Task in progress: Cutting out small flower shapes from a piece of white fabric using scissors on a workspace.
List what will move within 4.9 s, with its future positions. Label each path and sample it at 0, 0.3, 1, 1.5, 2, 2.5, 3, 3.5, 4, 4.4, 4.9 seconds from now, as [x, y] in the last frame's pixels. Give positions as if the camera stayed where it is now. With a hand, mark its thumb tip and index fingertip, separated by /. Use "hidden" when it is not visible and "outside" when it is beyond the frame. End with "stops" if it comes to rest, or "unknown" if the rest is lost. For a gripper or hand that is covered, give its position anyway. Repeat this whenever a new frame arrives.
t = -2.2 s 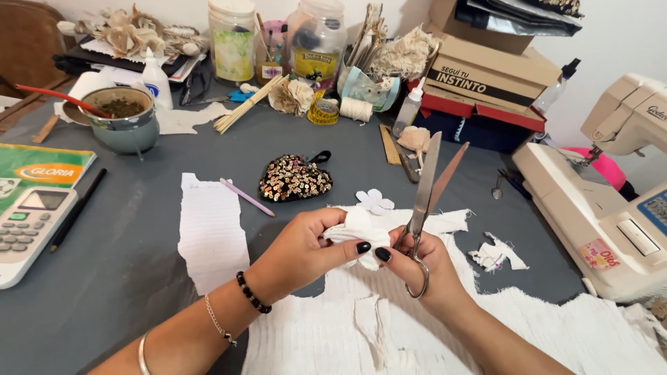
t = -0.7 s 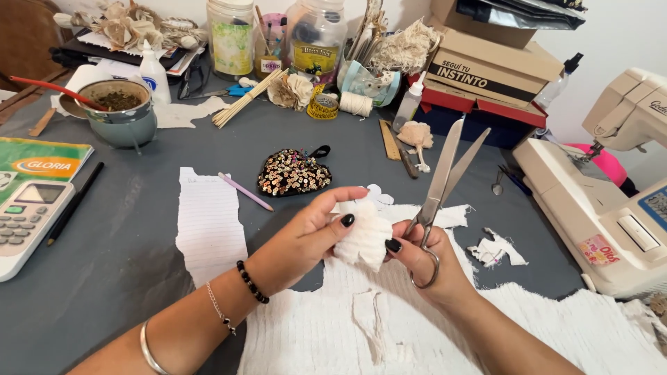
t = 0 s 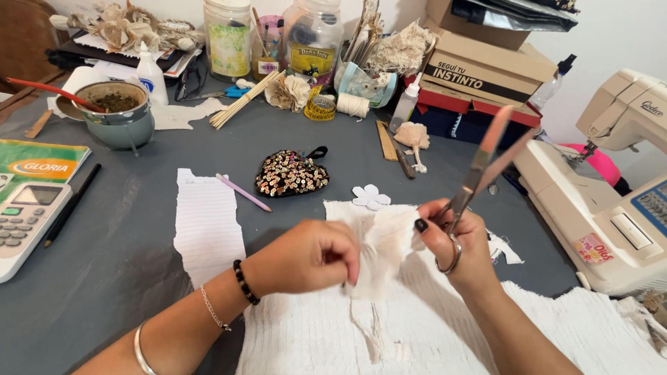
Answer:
large metal scissors: [469, 187] [460, 217] [416, 204] [403, 202] [361, 239] [360, 234] [366, 234] [382, 212] [425, 205] [422, 202] [367, 243]
white fabric flower cutout: [388, 237] [384, 237] [359, 223] [333, 213] [318, 203] [317, 204] [315, 190] [320, 187] [353, 231] [359, 238] [342, 228]
white fabric flower cutout: [370, 279] [357, 275] stops
left hand: [350, 264]/[356, 271] [369, 245]/[361, 222] [353, 222]/[356, 213] [348, 222]/[335, 212] [341, 202]/[324, 205] [340, 205]/[325, 203] [332, 198]/[327, 183] [329, 195]/[326, 186] [362, 238]/[353, 232] [365, 233]/[371, 230] [344, 208]/[342, 205]
right hand: [416, 225]/[416, 221] [404, 236]/[405, 230] [383, 239]/[386, 244] [407, 239]/[376, 248] [352, 263]/[361, 271] [355, 261]/[360, 271] [359, 261]/[366, 274] [374, 247]/[366, 261] [380, 234]/[379, 236] [393, 234]/[384, 242] [373, 275]/[365, 280]

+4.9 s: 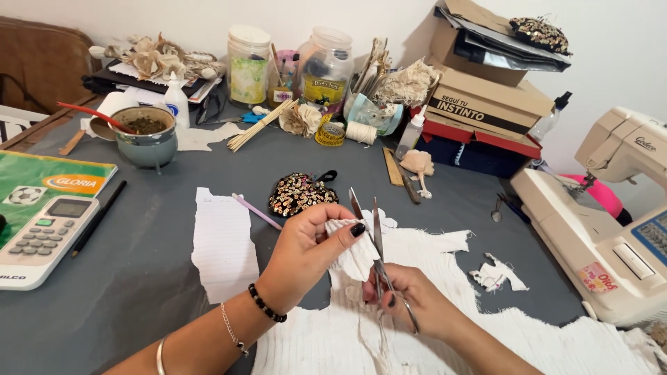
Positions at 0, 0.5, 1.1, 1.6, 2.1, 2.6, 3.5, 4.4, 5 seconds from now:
large metal scissors: [377, 262] [377, 263] [379, 259] [379, 259] [398, 236] [433, 236] [412, 229] [442, 218] [435, 223]
white fabric flower cutout: [354, 248] [354, 251] [355, 252] [350, 246] [360, 257] [371, 270] [370, 255] [372, 259] [366, 244]
left hand: [357, 229]/[355, 226] [357, 229]/[354, 228] [357, 231]/[357, 229] [355, 228]/[357, 228] [364, 238]/[361, 237] [376, 264]/[387, 254] [363, 242]/[377, 236] [368, 265]/[358, 242] [371, 247]/[370, 234]
right hand: [384, 293]/[375, 300] [369, 288]/[377, 299] [373, 286]/[380, 301] [376, 290]/[382, 301] [387, 277]/[384, 283] [385, 264]/[389, 260] [384, 262]/[383, 253] [401, 249]/[397, 241] [395, 252]/[392, 250]

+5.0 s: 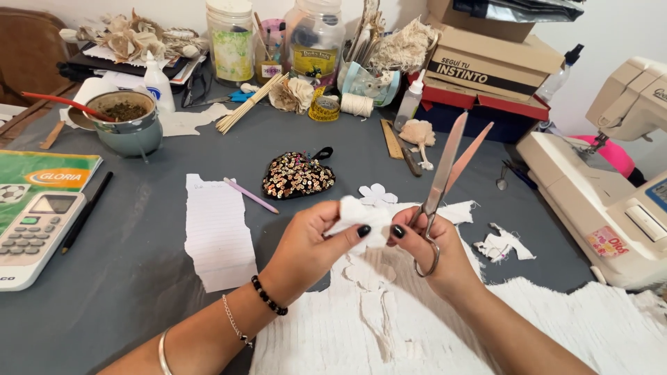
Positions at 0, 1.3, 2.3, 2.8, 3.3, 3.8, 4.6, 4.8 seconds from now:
large metal scissors: [435, 197] [374, 228] [375, 232] [372, 232] [380, 232] [375, 237] [379, 232] [379, 231]
white fabric flower cutout: [362, 223] [328, 196] [319, 177] [318, 175] [336, 194] [346, 213] [333, 205] [328, 201]
left hand: [367, 226]/[366, 213] [337, 196]/[325, 199] [318, 180]/[320, 165] [316, 177]/[314, 160] [338, 202]/[330, 187] [354, 213]/[349, 207] [339, 198]/[336, 206] [336, 196]/[339, 197]
right hand: [392, 230]/[391, 227] [369, 257]/[377, 269] [374, 266]/[381, 278] [373, 271]/[381, 285] [375, 268]/[383, 276] [370, 269]/[380, 278] [376, 267]/[384, 278] [376, 268]/[385, 278]

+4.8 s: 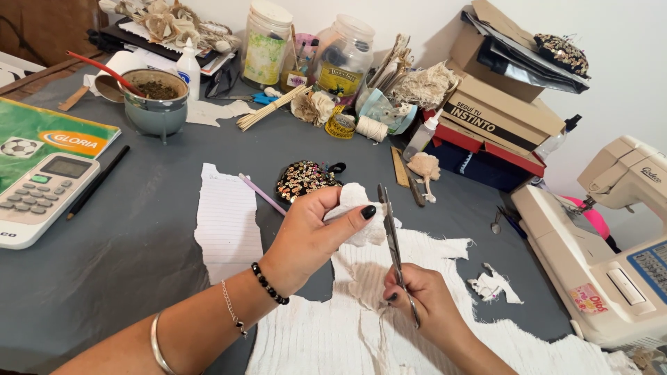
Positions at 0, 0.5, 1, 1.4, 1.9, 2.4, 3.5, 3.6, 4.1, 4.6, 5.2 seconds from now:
large metal scissors: [395, 252] [400, 250] [430, 231] [437, 227] [432, 230] [419, 233] [438, 226] [441, 227] [439, 228] [435, 225] [399, 236]
white fabric flower cutout: [361, 215] [360, 208] [371, 264] [382, 260] [384, 252] [387, 248] [386, 260] [386, 260] [382, 255] [380, 236] [352, 243]
left hand: [370, 211]/[371, 212] [366, 208]/[367, 199] [376, 270]/[397, 224] [374, 246]/[389, 238] [370, 238]/[388, 222] [367, 256]/[393, 213] [381, 253]/[392, 226] [379, 261]/[392, 226] [381, 283]/[388, 226] [375, 236]/[386, 228] [354, 242]/[359, 240]
right hand: [390, 287]/[392, 300] [394, 283]/[394, 295] [395, 268]/[395, 257] [404, 256]/[402, 250] [395, 265]/[401, 255] [391, 271]/[396, 265] [402, 257]/[406, 257] [404, 255]/[407, 256] [402, 257]/[405, 257] [405, 259]/[404, 250] [392, 276]/[396, 273]

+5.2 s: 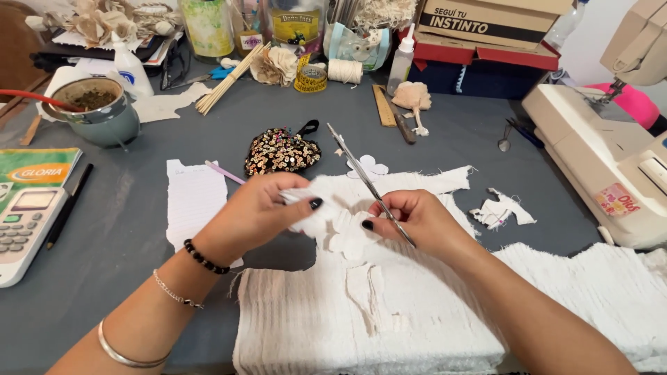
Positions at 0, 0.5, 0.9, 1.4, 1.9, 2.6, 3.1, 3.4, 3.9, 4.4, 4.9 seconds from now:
large metal scissors: [369, 184] [376, 176] [379, 175] [393, 169] [392, 176] [397, 161] [388, 166] [396, 160] [388, 161] [406, 155] [468, 138]
white fabric flower cutout: [311, 206] [325, 246] [342, 237] [361, 227] [357, 226] [358, 206] [348, 212] [340, 211] [329, 193] [279, 223] [282, 222]
white fabric flower cutout: [352, 234] [356, 217] [355, 216] [364, 223] [357, 231] [358, 207] [347, 212] [339, 211] [328, 193] [279, 223] [282, 222]
narrow white fabric scrap: [369, 298] [369, 298] [369, 298] [369, 298] [369, 298] [369, 298] [369, 298] [369, 298] [369, 298] [369, 298] [387, 328]
left hand: [311, 205]/[319, 201] [339, 259]/[339, 252] [353, 273]/[356, 265] [362, 228]/[360, 212] [361, 233]/[357, 213] [337, 199]/[353, 175] [341, 217]/[344, 173] [329, 209]/[338, 174] [309, 187]/[321, 157] [279, 208]/[295, 181] [360, 299]/[372, 306]
right hand: [369, 227]/[374, 223] [371, 219]/[375, 215] [373, 219]/[376, 215] [379, 212]/[376, 210] [374, 225]/[375, 216] [375, 201]/[384, 207] [368, 205]/[376, 203] [371, 199]/[375, 194] [367, 202]/[370, 190] [410, 178]/[388, 199] [467, 144]/[428, 160]

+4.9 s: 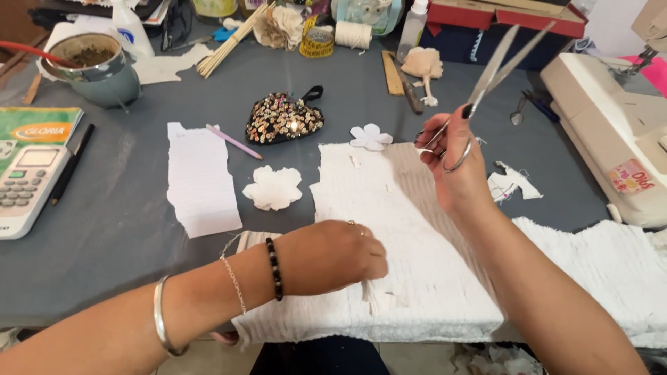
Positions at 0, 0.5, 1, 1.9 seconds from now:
large metal scissors: [474, 102] [664, 58] outside [633, 65]
narrow white fabric scrap: [379, 292] [369, 173] [478, 152] hidden
left hand: [354, 263]/[366, 270] [348, 162]/[366, 159] [457, 148]/[463, 149] [495, 187]/[509, 190]
right hand: [472, 108]/[431, 126] outside/[597, 76] outside/[661, 72] [615, 64]/[567, 83]

